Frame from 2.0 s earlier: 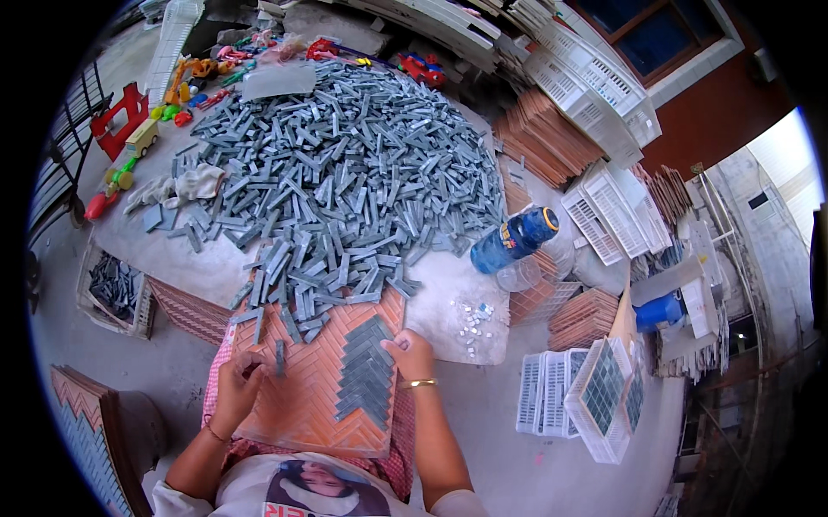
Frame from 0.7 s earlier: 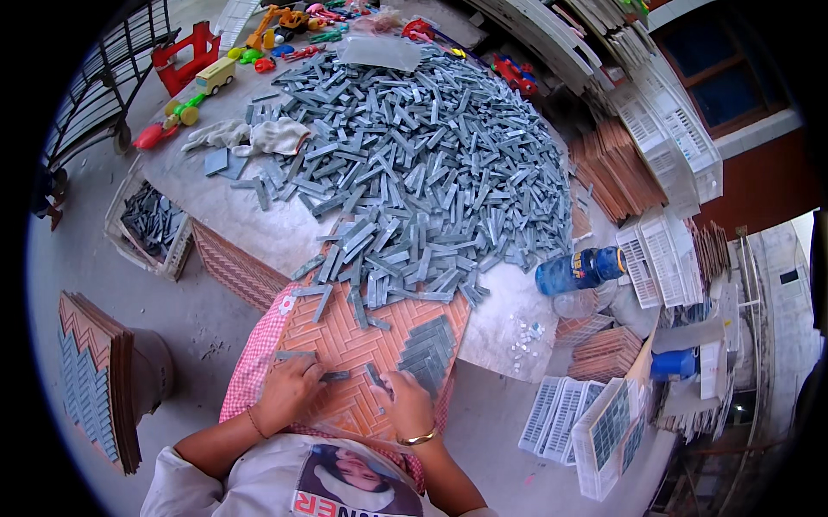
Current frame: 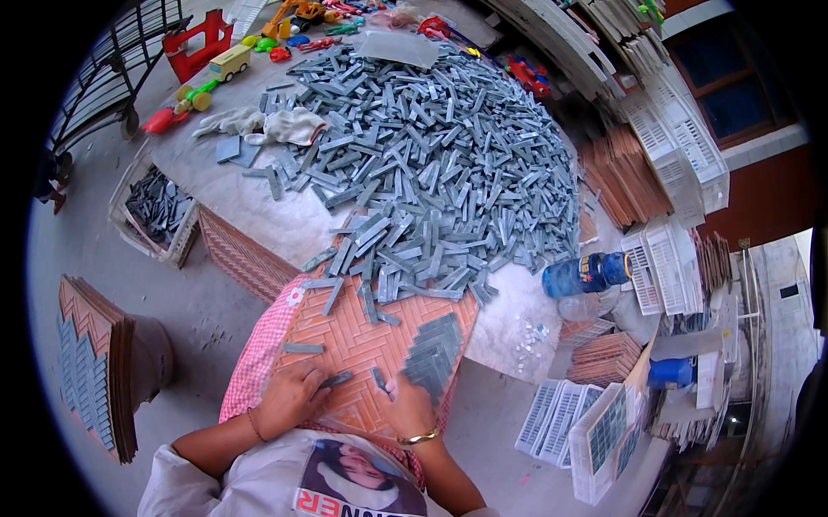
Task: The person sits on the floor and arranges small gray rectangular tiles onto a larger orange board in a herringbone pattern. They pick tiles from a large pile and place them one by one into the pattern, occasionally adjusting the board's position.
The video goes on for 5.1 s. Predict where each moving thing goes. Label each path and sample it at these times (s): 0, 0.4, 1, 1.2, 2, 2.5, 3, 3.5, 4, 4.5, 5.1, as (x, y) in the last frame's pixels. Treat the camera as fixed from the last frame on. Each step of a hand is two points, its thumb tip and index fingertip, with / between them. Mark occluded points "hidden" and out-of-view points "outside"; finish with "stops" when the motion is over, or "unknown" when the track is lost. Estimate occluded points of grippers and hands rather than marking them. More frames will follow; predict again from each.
gray rectangular tile: (336, 380) (339, 384) (366, 391) (375, 394) (375, 394) (375, 394) (375, 394) hidden hidden hidden hidden
gray rectangular tile: (304, 349) (304, 349) (304, 349) (304, 349) (308, 347) (352, 381) (356, 376) (350, 381) (350, 381) hidden hidden
gray rectangular tile: (388, 318) (388, 318) (388, 318) (388, 318) (387, 317) (400, 354) (396, 358) (359, 371) stops
gray rectangular tile: (369, 304) (369, 304) (369, 304) (369, 304) (369, 304) (369, 304) (369, 304) (369, 304) (369, 304) (371, 322) (389, 340)
left hand: (323, 393)/(327, 376) (330, 397)/(329, 381) (343, 381)/(354, 363) (327, 373)/(334, 360) (299, 358)/(297, 340) (340, 394)/(340, 379) (344, 392)/(344, 375) (309, 369)/(312, 359) (336, 381)/(340, 369) (341, 381)/(339, 366) (341, 388)/(343, 376)
right hand: (377, 389)/(391, 388) (377, 385)/(393, 382) (375, 402)/(384, 389) (371, 402)/(382, 392) (388, 325)/(395, 313) (406, 369)/(413, 362) (400, 375)/(408, 366) (373, 373)/(372, 361) (369, 366)/(369, 358) (371, 338)/(377, 326) (373, 373)/(373, 360)

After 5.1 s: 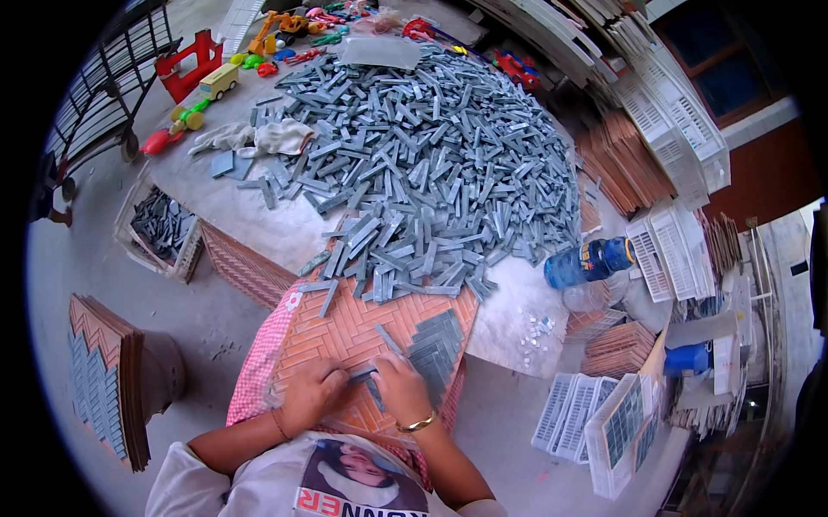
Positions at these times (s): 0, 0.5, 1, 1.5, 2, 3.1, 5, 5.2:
gray rectangular tile: (388, 340) (388, 340) (388, 340) (385, 337) (384, 374) hidden hidden hidden
gray rectangular tile: (329, 299) (329, 299) (329, 299) (329, 299) (329, 299) (336, 316) (355, 357) (354, 358)
gray rectangular tile: hidden hidden hidden hidden hidden (360, 292) (385, 356) (384, 356)
left hand: (343, 390)/(344, 378) (348, 394)/(347, 382) (348, 388)/(349, 368) (343, 386)/(346, 368) (339, 376)/(345, 368) (322, 324)/(320, 320) (344, 372)/(343, 359) (343, 371)/(342, 358)
right hand: (375, 374)/(374, 361) (385, 381)/(383, 375) (392, 363)/(395, 355) (391, 348)/(395, 339) (390, 380)/(393, 368) (357, 305)/(367, 290) (396, 365)/(397, 357) (394, 367)/(395, 355)

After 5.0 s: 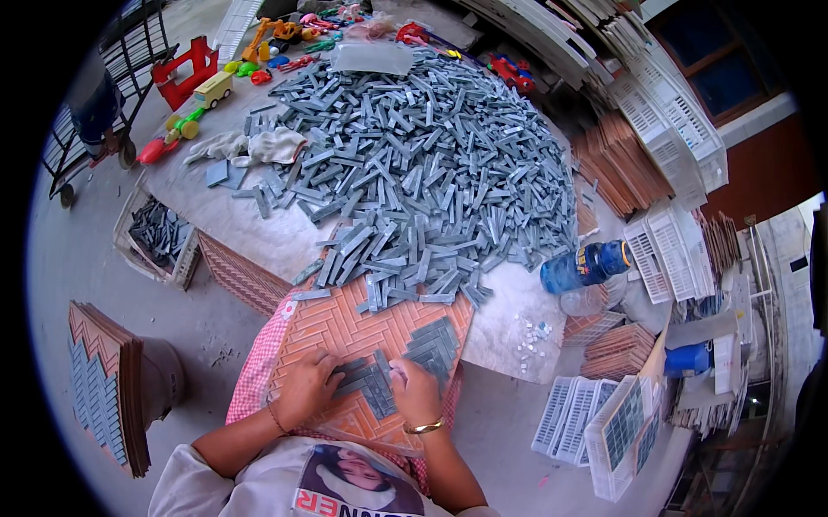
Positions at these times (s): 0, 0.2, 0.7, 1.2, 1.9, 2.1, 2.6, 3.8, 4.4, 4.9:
gray rectangular tile: (382, 363) (381, 363) (387, 367) (394, 384) (389, 370) (387, 365) (380, 366) (397, 365) (383, 360) (395, 362)
left hand: (340, 379)/(339, 366) (340, 379)/(338, 365) (340, 378)/(337, 365) (339, 379)/(338, 366) (339, 378)/(338, 365) (340, 378)/(338, 365) (340, 379)/(338, 366) (349, 388)/(352, 364) (288, 354)/(291, 348) (305, 360)/(308, 353)
right hand: (392, 372)/(393, 364) (391, 374)/(392, 362) (393, 376)/(386, 364) (390, 388)/(396, 367) (394, 384)/(399, 371) (393, 380)/(396, 368) (389, 376)/(390, 365) (402, 367)/(400, 356) (383, 363)/(385, 349) (416, 381)/(419, 369)

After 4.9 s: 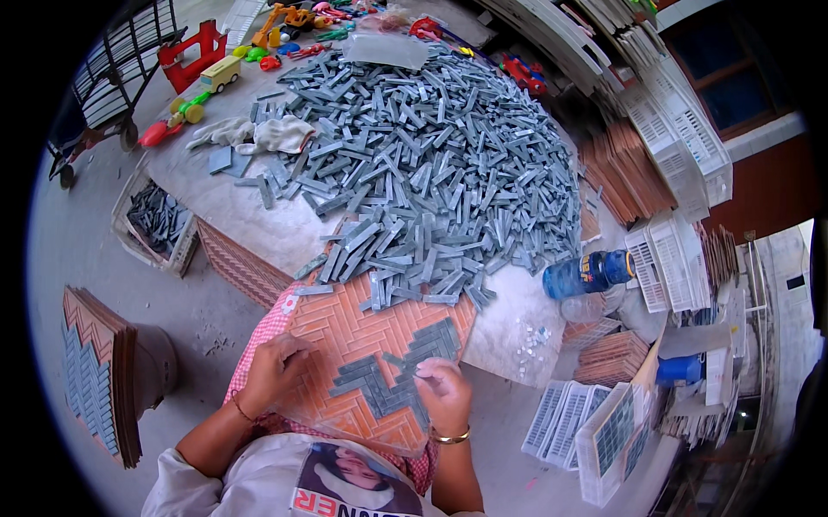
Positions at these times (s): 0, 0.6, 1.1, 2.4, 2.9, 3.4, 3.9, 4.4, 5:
gray rectangular tile: (396, 362) (399, 386) (394, 385) hidden hidden hidden hidden hidden hidden
gray rectangular tile: hidden hidden hidden (373, 293) (355, 313) (346, 335) (357, 350) stops
gray rectangular tile: hidden hidden hidden (395, 297) (396, 325) (392, 344) (408, 355) (405, 359) (392, 360)
left hand: (304, 356)/(308, 349) (380, 383)/(372, 381) (366, 371)/(378, 369) (370, 315)/(365, 292) (346, 324)/(344, 309) (333, 346)/(329, 333) (347, 362)/(349, 348) (349, 358)/(353, 349) (344, 364)/(360, 349)
right hand: (416, 381)/(420, 370) (399, 391)/(403, 378) (408, 384)/(417, 373) (384, 298)/(399, 294) (396, 335)/(408, 321) (390, 356)/(399, 346) (405, 371)/(406, 364) (402, 378)/(402, 370) (390, 373)/(401, 362)

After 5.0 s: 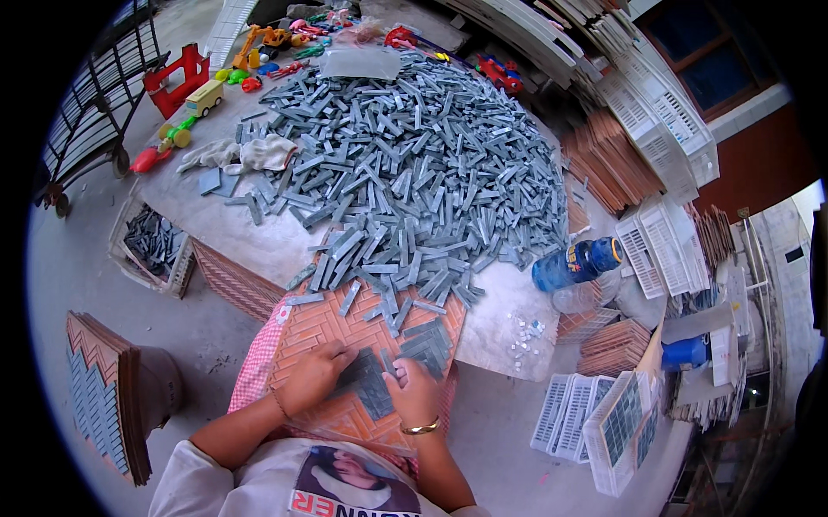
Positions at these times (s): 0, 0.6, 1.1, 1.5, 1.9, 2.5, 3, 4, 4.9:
gray rectangular tile: (374, 313) (374, 313) (376, 312) (372, 330) (361, 335) (357, 331) (362, 342) (365, 342) hidden
gray rectangular tile: (389, 323) (389, 323) (391, 323) (404, 333) (377, 337) (372, 341) (384, 344) hidden hidden
gray rectangular tile: (402, 313) (402, 313) (402, 313) (402, 313) (402, 313) (402, 313) (402, 313) (395, 318) (405, 330)
left hand: (340, 370)/(355, 354) (336, 364)/(342, 354) (364, 335)/(362, 323) (356, 336)/(353, 325) (346, 342)/(344, 330) (345, 342)/(343, 332) (350, 355)/(348, 343) (342, 354)/(350, 345) (351, 340)/(353, 336)
right hand: (386, 376)/(396, 365) (387, 371)/(390, 359) (391, 336)/(402, 325) (388, 333)/(407, 314) (378, 340)/(378, 327) (379, 351)/(380, 341) (391, 348)/(393, 338) (391, 324)/(392, 316) (409, 323)/(407, 309)

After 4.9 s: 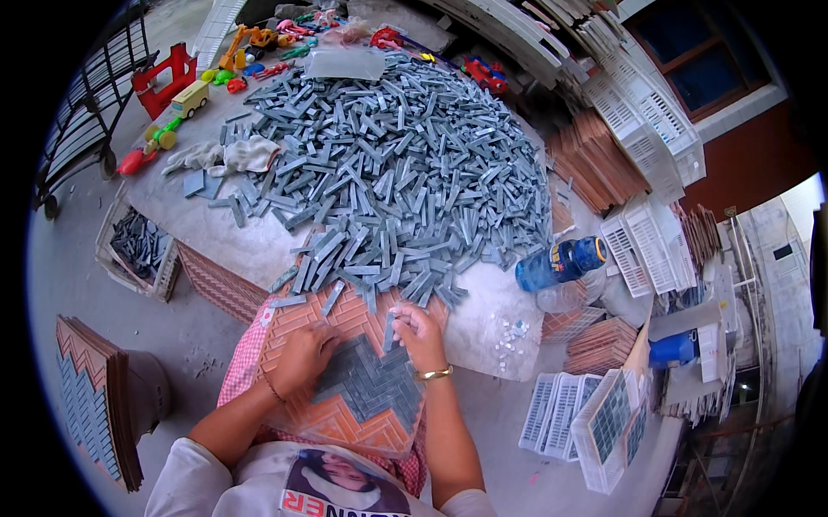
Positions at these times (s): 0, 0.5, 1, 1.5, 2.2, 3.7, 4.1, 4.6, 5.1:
gray rectangular tile: (388, 332) (372, 333) (371, 324) (371, 337) hidden hidden hidden hidden hidden
gray rectangular tile: (413, 308) (413, 308) (413, 308) (398, 332) hidden hidden hidden hidden hidden
gray rectangular tile: hidden hidden hidden hidden hidden (377, 296) (377, 296) (380, 295) (354, 330)
left hand: (334, 343)/(337, 338) (334, 345)/(338, 340) (334, 345)/(338, 339) (345, 340)/(345, 335) (364, 334)/(365, 321) (332, 331)/(333, 327) (333, 336)/(334, 332) (329, 332)/(332, 325) (330, 339)/(333, 332)
right hand: (392, 324)/(391, 311) (367, 341)/(375, 329) (361, 330)/(372, 323) (401, 321)/(405, 314) (404, 329)/(400, 320) (385, 323)/(397, 318) (375, 332)/(381, 323) (372, 302)/(385, 296) (373, 333)/(369, 324)

